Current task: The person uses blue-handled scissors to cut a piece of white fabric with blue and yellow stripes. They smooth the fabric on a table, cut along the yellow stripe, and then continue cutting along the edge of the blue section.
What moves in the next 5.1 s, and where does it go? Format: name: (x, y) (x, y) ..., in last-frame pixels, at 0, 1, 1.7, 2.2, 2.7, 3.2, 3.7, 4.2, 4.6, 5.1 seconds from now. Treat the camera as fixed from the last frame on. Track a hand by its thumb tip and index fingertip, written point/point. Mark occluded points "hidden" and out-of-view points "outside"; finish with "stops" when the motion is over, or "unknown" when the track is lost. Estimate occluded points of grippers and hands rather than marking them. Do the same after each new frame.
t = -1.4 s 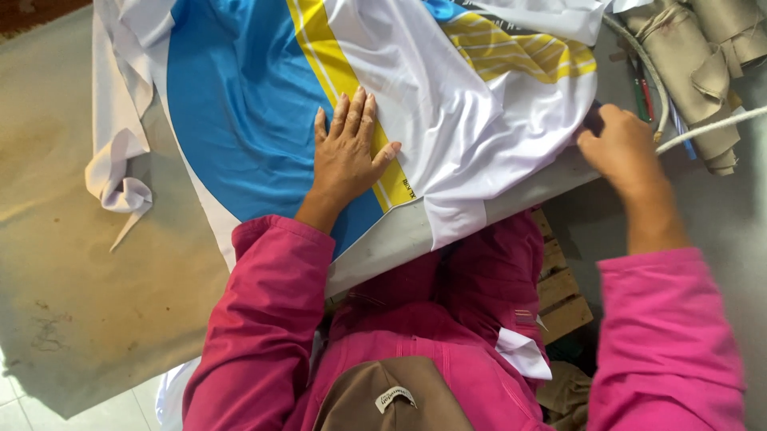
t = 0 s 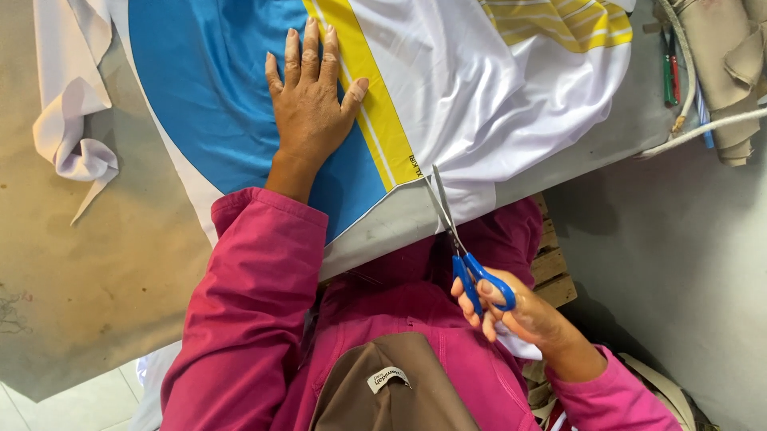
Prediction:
blue-handled scissors: (461, 251) (454, 236) (443, 223) (439, 218) (430, 204) (432, 200) (432, 202) (419, 179) (420, 178) (413, 166)
white fabric with blue and yellow print: (383, 84) (378, 90) (379, 92) (376, 85) (374, 81) (375, 80) (375, 78) (373, 73) stops
right hand: (479, 283)/(454, 293) (459, 267)/(459, 277) (450, 250)/(448, 263) (447, 244)/(445, 259) (437, 232)/(436, 248) (443, 229)/(438, 247) (439, 232)/(440, 246) (428, 205)/(429, 226) (428, 204)/(428, 225) (420, 192)/(423, 214)

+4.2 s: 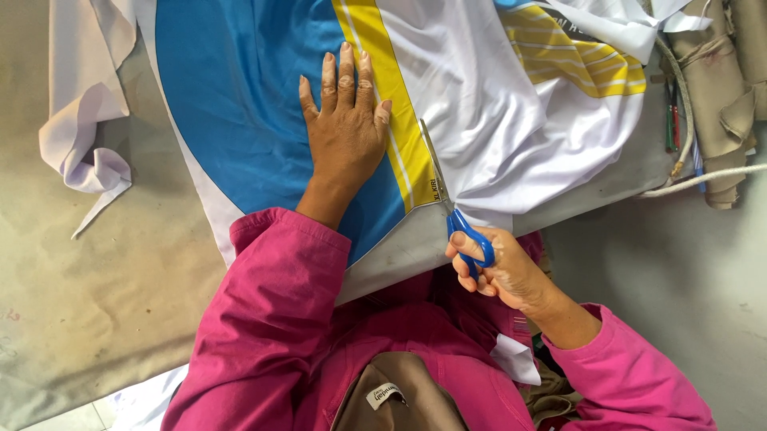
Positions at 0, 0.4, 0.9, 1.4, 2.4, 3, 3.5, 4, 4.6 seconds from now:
blue-handled scissors: (453, 212) (453, 211) (448, 199) (446, 185) (435, 157) (434, 150) (432, 149) (504, 151) outside
white fabric with blue and yellow print: (405, 101) (406, 99) (405, 97) (405, 92) (405, 83) (405, 82) (405, 83) (406, 73) (372, 86)
left hand: (387, 102)/(366, 54) (386, 99)/(363, 53) (385, 99)/(362, 53) (384, 99)/(362, 51) (384, 97)/(363, 51) (384, 97)/(365, 50) (385, 97)/(365, 50) (270, 57)/(224, 13) (102, 135)/(81, 178)
right hand: (455, 236)/(451, 255) (454, 234)/(451, 254) (448, 222)/(447, 243) (445, 205)/(442, 229) (436, 175)/(432, 204) (432, 166)/(429, 195) (428, 168)/(430, 193) (482, 173)/(498, 163) outside

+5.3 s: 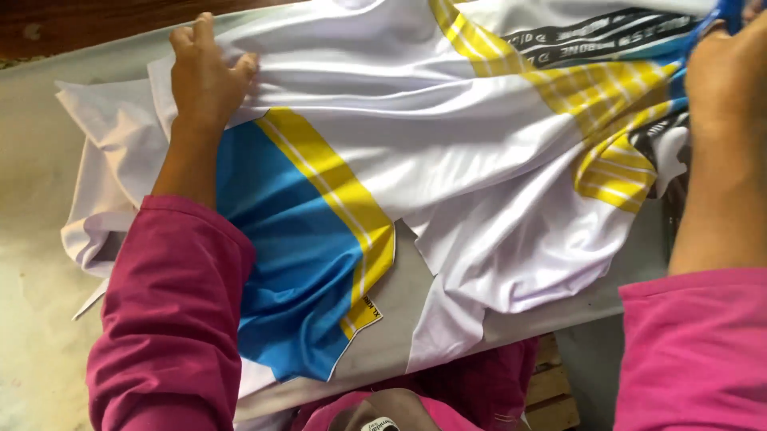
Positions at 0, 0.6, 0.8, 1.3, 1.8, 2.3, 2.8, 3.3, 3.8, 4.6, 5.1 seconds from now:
blue-handled scissors: (723, 17) (500, 200) (483, 264) (565, 278) (542, 247) (526, 249) (529, 259) (517, 240) (466, 315) (408, 301) (401, 291)
white fabric with blue and yellow print: (413, 180) (386, 166) (377, 175) (380, 196) (373, 213) (377, 205) (374, 214) (365, 220) (368, 219) (360, 203) (358, 206)
left hand: (251, 60)/(215, 24) (329, 204)/(323, 204) (337, 342)/(335, 321) (329, 346)/(309, 352) (143, 180)/(110, 181) (134, 222)/(102, 220) (188, 267)/(164, 276) (335, 252)/(338, 228) (393, 393)/(392, 379) (258, 155)/(231, 123) (259, 155)/(232, 123)
right hand: (713, 28)/(733, 1) (491, 238)/(500, 220) (502, 281)/(508, 263) (567, 314)/(582, 305) (525, 291)/(532, 282) (515, 289)/(527, 276) (515, 298)/(526, 286) (491, 279)/(503, 272) (454, 361)/(464, 345) (411, 330)/(417, 340) (406, 319)/(409, 330)

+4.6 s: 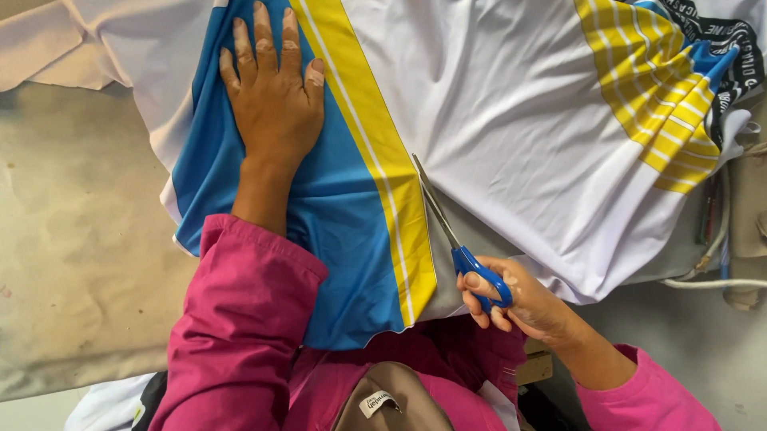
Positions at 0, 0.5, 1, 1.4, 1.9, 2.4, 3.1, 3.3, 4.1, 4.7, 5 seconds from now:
blue-handled scissors: (459, 248) (452, 237) (453, 237) (454, 241) (453, 231) (444, 211) (438, 205) (430, 189) (427, 183) (421, 165) (420, 168)
right hand: (463, 277)/(461, 288) (459, 265)/(453, 277) (455, 266)/(457, 281) (454, 272)/(470, 285) (457, 259)/(454, 271) (448, 240)/(447, 253) (440, 233)/(443, 247) (434, 218)/(434, 233) (429, 210)/(430, 227) (421, 193)/(424, 212) (416, 196)/(433, 219)

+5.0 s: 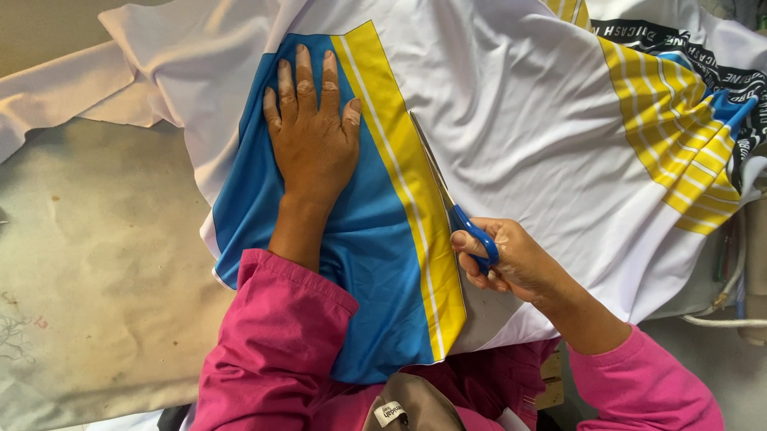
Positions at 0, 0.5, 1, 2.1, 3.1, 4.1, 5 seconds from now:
blue-handled scissors: (455, 206) (440, 177) (444, 180) (429, 150) (415, 119) (409, 115) (719, 129)
left hand: (352, 100)/(329, 54) (354, 101)/(328, 54) (353, 100)/(328, 54) (354, 100)/(327, 54) (354, 100)/(326, 54) (355, 100)/(327, 54) (425, 186)/(424, 183)
right hand: (452, 234)/(466, 256) (446, 201)/(443, 225) (442, 206)/(447, 225) (431, 173)/(432, 195) (415, 140)/(419, 168) (408, 138)/(418, 161) (694, 158)/(687, 166)

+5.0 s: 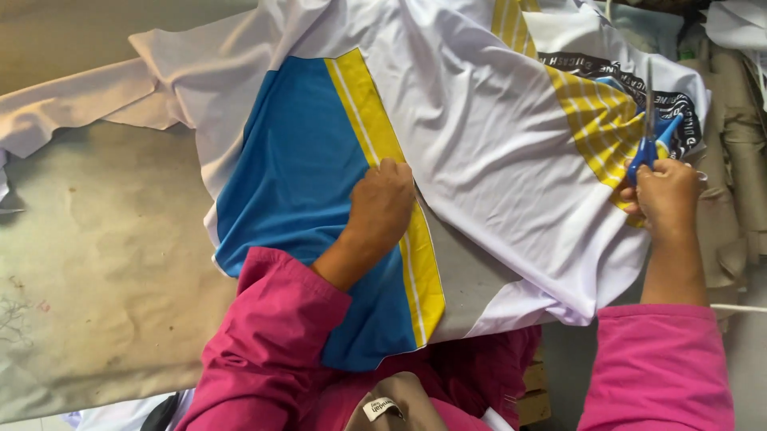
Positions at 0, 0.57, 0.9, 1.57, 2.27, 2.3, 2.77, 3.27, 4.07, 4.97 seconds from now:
blue-handled scissors: (647, 141) (650, 162) (650, 162) (650, 162) (650, 162) (650, 162) (650, 162) (650, 162) (642, 205) (483, 328)
white fabric with blue and yellow print: (431, 174) (449, 190) (453, 176) (515, 168) (433, 149) (430, 148) (451, 180) (454, 181) (460, 183) (426, 205)
left hand: (404, 189)/(402, 186) (412, 328)/(412, 323) (261, 96)/(254, 79) (319, 240)/(276, 217) unknown
right hand: (633, 168)/(629, 175) (507, 91)/(512, 65) (516, 78)/(510, 71) (466, 316)/(464, 285) (484, 271)/(477, 267) (501, 256)/(494, 251) (554, 255)/(544, 253) (611, 262)/(595, 252) (631, 213)/(620, 206) (489, 354)/(471, 359)

